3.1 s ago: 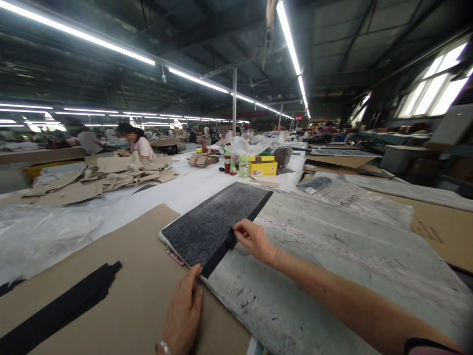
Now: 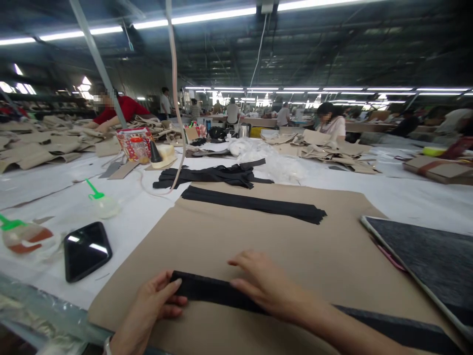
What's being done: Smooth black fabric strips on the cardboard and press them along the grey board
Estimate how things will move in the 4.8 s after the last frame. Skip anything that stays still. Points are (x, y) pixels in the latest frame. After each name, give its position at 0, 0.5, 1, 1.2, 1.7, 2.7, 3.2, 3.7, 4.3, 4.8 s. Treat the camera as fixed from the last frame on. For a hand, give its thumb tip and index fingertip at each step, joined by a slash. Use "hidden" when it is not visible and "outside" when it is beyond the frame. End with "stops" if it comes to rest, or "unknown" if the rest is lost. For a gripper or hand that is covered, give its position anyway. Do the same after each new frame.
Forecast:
black fabric strip: (285, 307) (282, 305) (279, 304) (280, 303) (278, 303) (275, 302) (283, 304) (295, 301) (302, 302) (304, 301)
left hand: (189, 279)/(184, 280) (172, 303)/(184, 283) (169, 310)/(178, 283) (169, 309)/(177, 284) (166, 305)/(177, 282) (156, 308)/(170, 286) (158, 306)/(175, 288) (167, 296)/(187, 278) (172, 295)/(196, 279) (183, 291)/(199, 274)
right hand: (233, 280)/(226, 263) (193, 282)/(188, 279) (191, 280)/(183, 279) (192, 282)/(182, 285) (189, 287)/(181, 286) (189, 291)/(171, 281) (197, 281)/(191, 281) (200, 290)/(204, 290) (218, 291)/(218, 292) (223, 289)/(217, 287)

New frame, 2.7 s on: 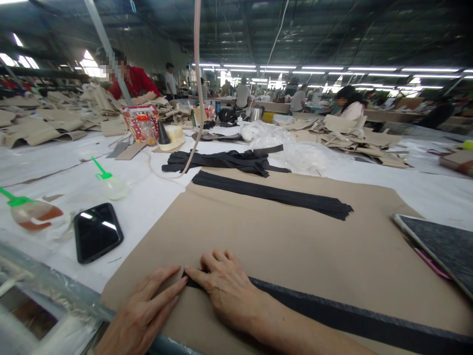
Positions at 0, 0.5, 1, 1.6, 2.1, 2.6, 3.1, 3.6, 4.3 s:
black fabric strip: (307, 307) (316, 309) (328, 306) (335, 308) (339, 308) (353, 312) (294, 308) (318, 302) (331, 308)
left hand: (172, 299)/(186, 277) (174, 297)/(192, 280) (183, 287)/(204, 270) (188, 287)/(214, 272) (201, 285)/(218, 268) (204, 311)/(221, 287) (202, 311)/(221, 288) (200, 311)/(221, 287) (195, 303)/(204, 281)
right hand: (207, 284)/(187, 272) (216, 274)/(209, 274) (219, 285)/(222, 284) (239, 288)/(238, 287) (245, 285)/(238, 282) (235, 286)/(233, 275) (229, 261)/(227, 263) (215, 266)/(216, 267) (206, 276)/(210, 271)

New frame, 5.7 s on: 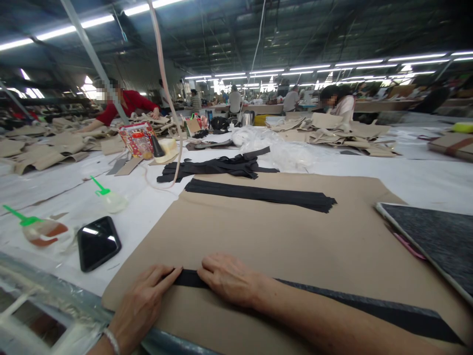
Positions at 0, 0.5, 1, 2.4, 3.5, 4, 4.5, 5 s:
black fabric strip: (292, 286) (295, 287) (305, 287) (321, 297) (308, 298) (279, 296) (249, 286) (242, 286)
left hand: (158, 287)/(182, 267) (159, 287)/(194, 269) (159, 288)/(199, 271) (186, 284)/(215, 263) (160, 294)/(170, 272) (190, 286)/(201, 261) (207, 275)/(220, 261) (198, 282)/(226, 269)
right hand: (206, 279)/(206, 279) (215, 282)/(211, 278) (234, 285)/(230, 282) (285, 296)/(273, 292) (286, 296)/(273, 295) (268, 296)/(257, 291) (234, 281)/(228, 275) (256, 296)/(252, 294)

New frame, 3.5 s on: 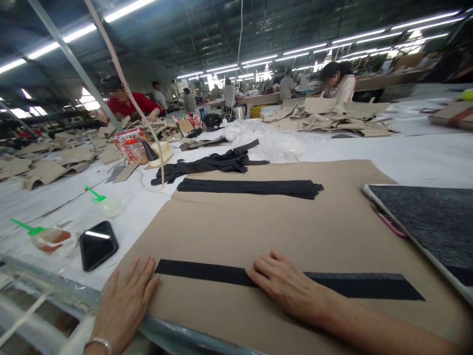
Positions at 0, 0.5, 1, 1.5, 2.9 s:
black fabric strip: (285, 280) (257, 281) (230, 274) (224, 274) (239, 281)
left hand: (150, 287)/(161, 266) (178, 278)/(186, 254) (191, 267)/(204, 254) (185, 274)/(209, 260) (223, 285)/(248, 268)
right hand: (261, 280)/(251, 280) (244, 281)/(235, 277) (215, 270)/(210, 265) (235, 282)/(231, 280) (298, 317)/(293, 312)

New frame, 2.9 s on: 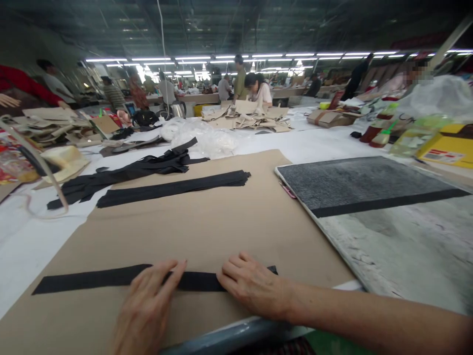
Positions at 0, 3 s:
black fabric strip: (174, 279) (198, 291)
left hand: (157, 291)/(182, 263) (252, 310)/(246, 300)
right hand: (228, 284)/(225, 282) (302, 326)/(287, 294)

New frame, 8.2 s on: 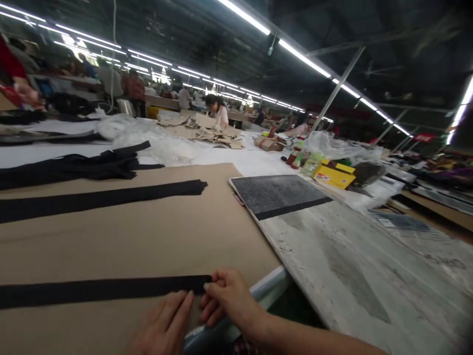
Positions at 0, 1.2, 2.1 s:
left hand: (176, 326)/(188, 302) (195, 308)/(204, 285) (194, 307)/(203, 285)
right hand: (199, 280)/(206, 281) (211, 260)/(210, 267) (207, 266)/(205, 269)

